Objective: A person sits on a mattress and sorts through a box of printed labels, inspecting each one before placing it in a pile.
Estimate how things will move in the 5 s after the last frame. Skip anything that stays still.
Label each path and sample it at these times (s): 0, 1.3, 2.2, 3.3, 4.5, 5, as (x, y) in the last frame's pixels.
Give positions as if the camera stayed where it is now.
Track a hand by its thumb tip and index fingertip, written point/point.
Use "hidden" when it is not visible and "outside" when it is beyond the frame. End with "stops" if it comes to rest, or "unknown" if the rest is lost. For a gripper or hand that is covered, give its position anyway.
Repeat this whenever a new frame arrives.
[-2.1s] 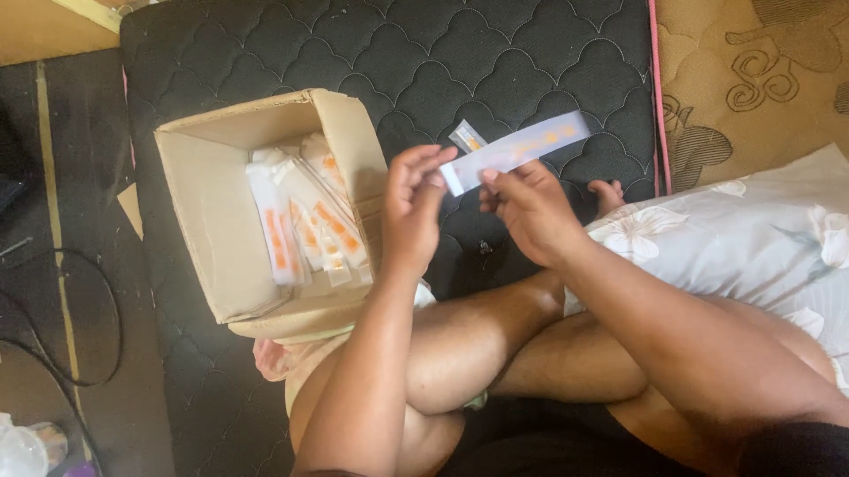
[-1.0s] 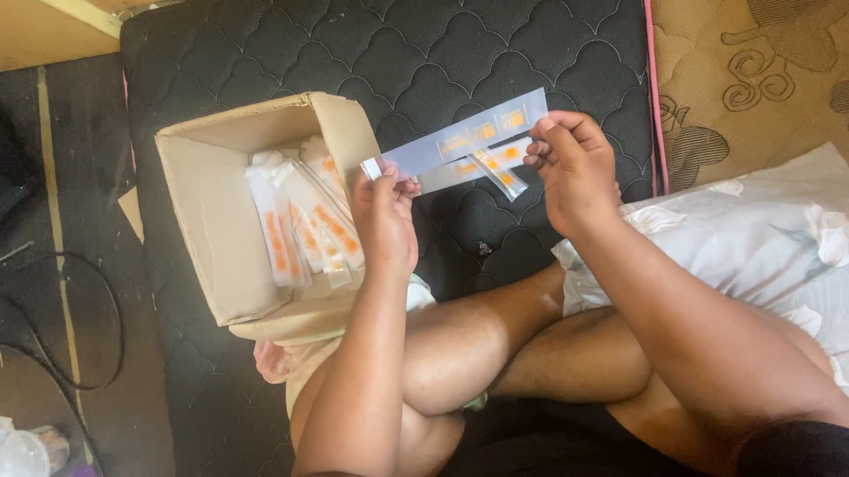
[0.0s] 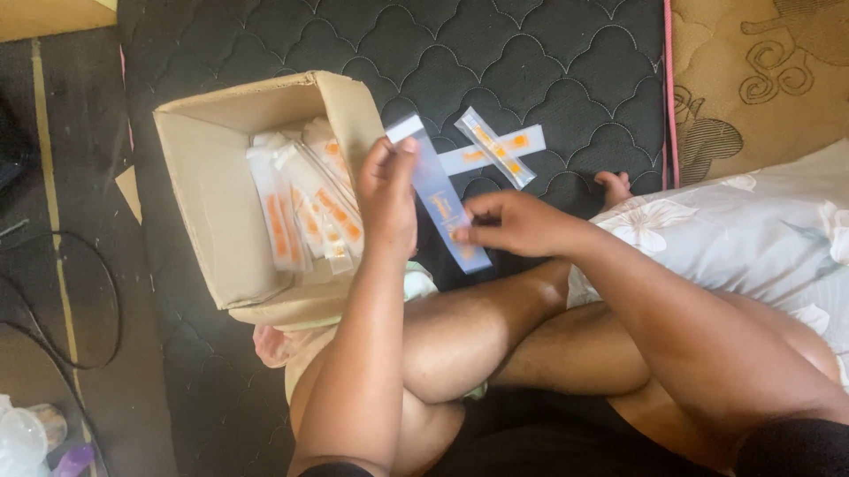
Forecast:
translucent plastic label sleeve with orange print: (438, 193) (509, 139) (484, 110) (439, 194) (500, 138) (487, 121)
left hand: (415, 139)/(414, 159) (455, 161)/(463, 173) (397, 145)/(399, 143) (421, 154)/(417, 159) (463, 167)/(458, 161) (427, 158)/(423, 152)
right hand: (457, 236)/(459, 238) (496, 154)/(493, 177) (555, 108)/(551, 118) (459, 221)/(455, 217) (488, 162)/(488, 177) (575, 98)/(576, 94)

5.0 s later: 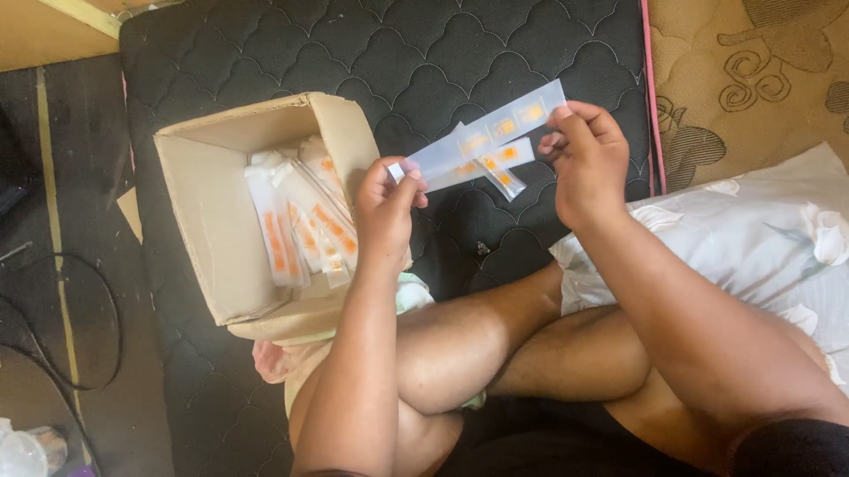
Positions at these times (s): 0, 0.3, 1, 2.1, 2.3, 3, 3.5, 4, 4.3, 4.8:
translucent plastic label sleeve with orange print: (478, 136) (478, 134) (524, 158) (458, 136) (462, 148) (441, 216) (412, 219) (420, 221) (458, 187) (496, 151)
left hand: (421, 173)/(417, 167) (418, 169)/(417, 158) (465, 184)/(455, 167) (388, 161)/(388, 160) (390, 161)/(393, 161) (421, 167)/(420, 184) (384, 151)/(390, 166) (393, 150)/(400, 167) (406, 154)/(440, 152) (451, 176)/(455, 181)
right hand: (561, 112)/(562, 109) (563, 111)/(563, 105) (474, 179)/(473, 190) (539, 124)/(540, 117) (536, 132)/(552, 108) (453, 222)/(452, 227) (453, 296)/(449, 288) (452, 301)/(448, 293) (450, 246)/(449, 248) (480, 174)/(483, 191)

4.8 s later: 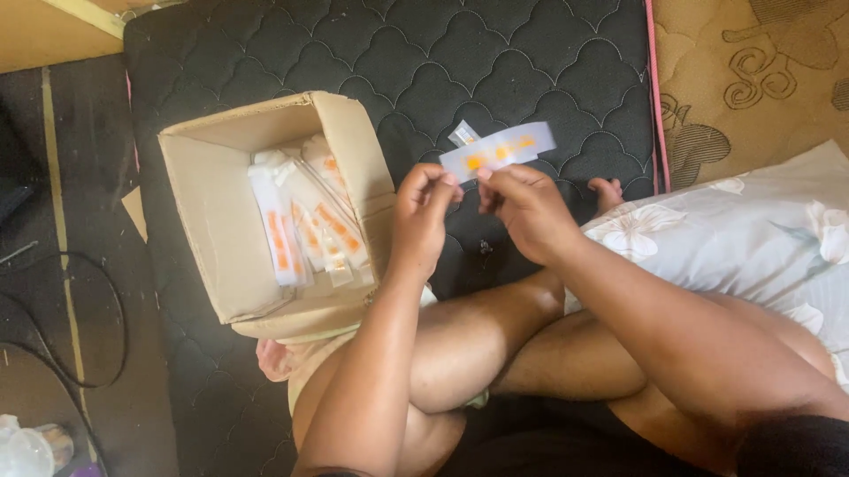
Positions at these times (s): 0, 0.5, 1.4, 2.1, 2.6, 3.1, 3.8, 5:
translucent plastic label sleeve with orange print: (497, 150) (475, 126) (461, 170) (443, 219) (435, 246) (452, 217) (486, 136) (515, 145)
left hand: (452, 176)/(456, 181) (396, 170)/(396, 172) (404, 170)/(405, 173) (418, 176)/(419, 181) (398, 168)/(396, 178) (396, 155)/(424, 151) (420, 165)/(414, 163) (457, 193)/(468, 187)
right hand: (482, 173)/(484, 190) (545, 121)/(535, 122) (519, 146)/(553, 101) (455, 222)/(456, 230) (447, 293)/(458, 294) (450, 261)/(454, 270) (514, 145)/(510, 147) (477, 182)/(469, 183)

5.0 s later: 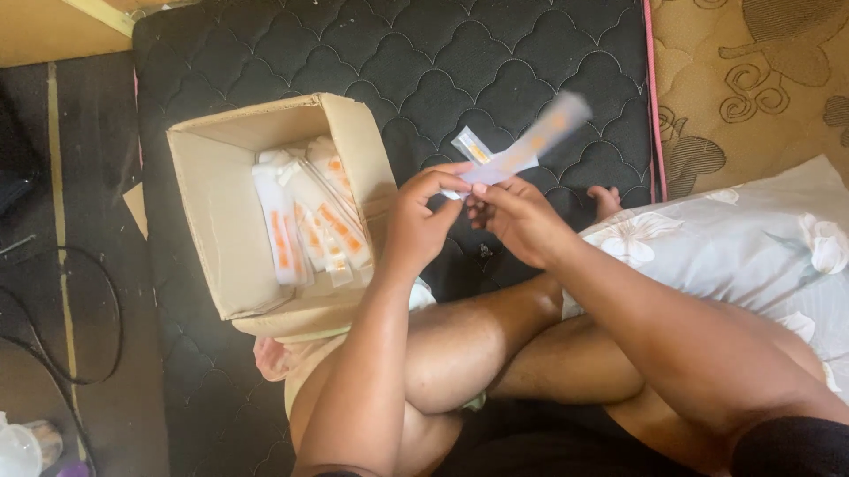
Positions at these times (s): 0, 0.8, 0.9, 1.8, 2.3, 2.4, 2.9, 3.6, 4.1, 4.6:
translucent plastic label sleeve with orange print: (517, 151) (487, 148) (472, 148) (467, 193) (469, 201) (455, 201) (422, 199) (510, 161) (504, 148) (479, 138)
left hand: (461, 196)/(471, 191) (424, 172)/(422, 167) (409, 170)/(407, 166) (460, 178)/(461, 172) (455, 179)/(458, 184) (442, 171)/(446, 175) (399, 153)/(399, 160) (470, 184)/(474, 190) (434, 182)/(438, 186) (396, 169)/(398, 167)
right hand: (479, 187)/(472, 187) (510, 159)/(516, 152) (525, 147)/(537, 141) (473, 189)/(473, 180) (478, 181)/(479, 194) (468, 196)/(470, 205) (452, 283)/(453, 280) (486, 175)/(492, 208) (508, 154)/(506, 174) (536, 132)/(533, 148)

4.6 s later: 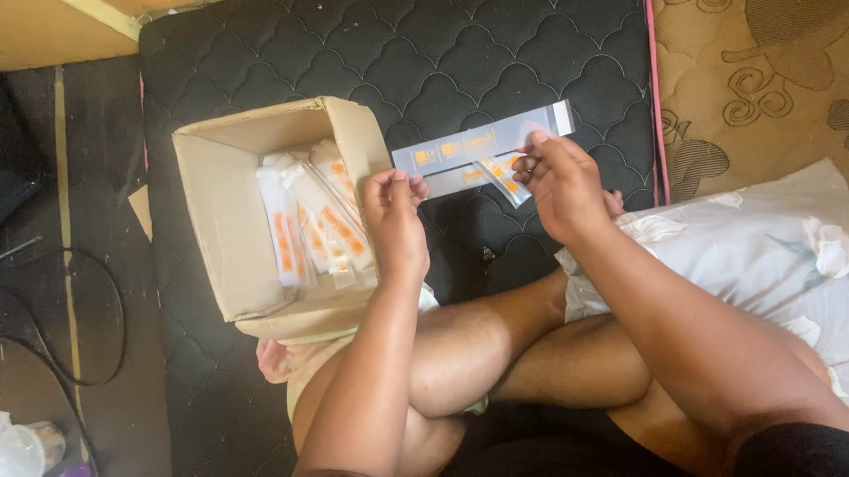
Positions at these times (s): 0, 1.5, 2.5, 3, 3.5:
translucent plastic label sleeve with orange print: (483, 142) (437, 231) (496, 161) (473, 144) (470, 125)
left hand: (400, 173)/(402, 170) (397, 161)/(401, 164) (457, 185)/(453, 178) (411, 172)/(410, 168) (422, 170)/(425, 165)
right hand: (540, 137)/(537, 152) (462, 275)/(464, 277) (489, 182)/(486, 194) (555, 131)/(550, 124) (535, 139)/(522, 153)

